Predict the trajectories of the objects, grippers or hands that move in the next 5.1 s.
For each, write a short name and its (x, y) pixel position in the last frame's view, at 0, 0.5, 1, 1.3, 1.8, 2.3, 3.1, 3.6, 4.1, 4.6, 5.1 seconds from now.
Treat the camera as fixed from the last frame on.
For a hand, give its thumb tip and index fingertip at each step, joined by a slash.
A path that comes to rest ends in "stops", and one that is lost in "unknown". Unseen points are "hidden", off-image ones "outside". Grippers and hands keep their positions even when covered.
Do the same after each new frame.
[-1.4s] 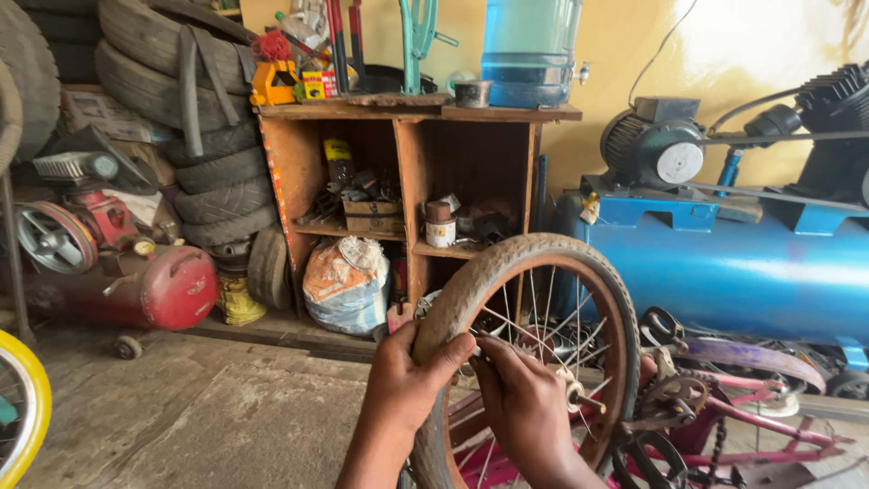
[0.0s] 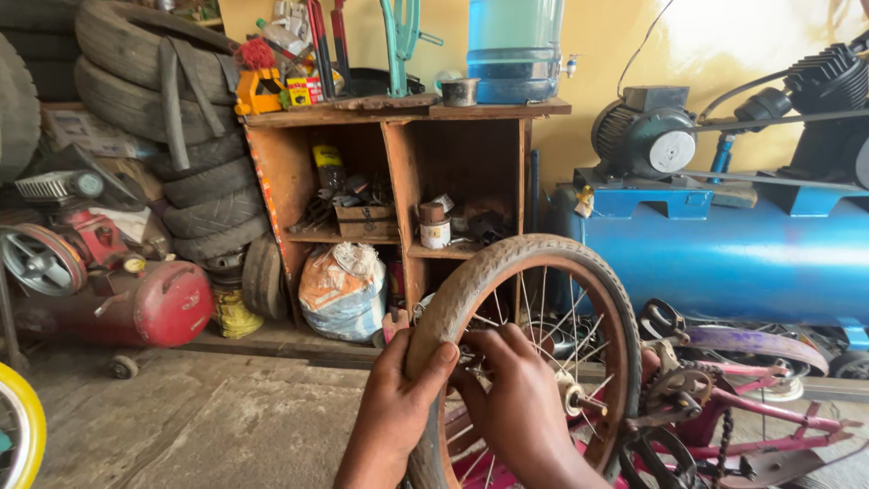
left hand: (451, 344)/(448, 344) (460, 343)/(446, 336) (449, 339)/(444, 335) (447, 343)/(443, 337) (451, 343)/(444, 342) (451, 347)/(444, 337) (441, 341)/(438, 339) (437, 334)/(439, 339) (438, 330)/(439, 337) (455, 330)/(448, 339) (452, 330)/(446, 335)
right hand: (457, 372)/(468, 342) (465, 353)/(474, 353) (456, 352)/(471, 356) (457, 351)/(471, 356) (459, 358)/(459, 343) (464, 354)/(457, 337) (456, 385)/(457, 334) (457, 360)/(470, 351) (440, 383)/(450, 352) (471, 365)/(465, 337) (475, 371)/(475, 329)

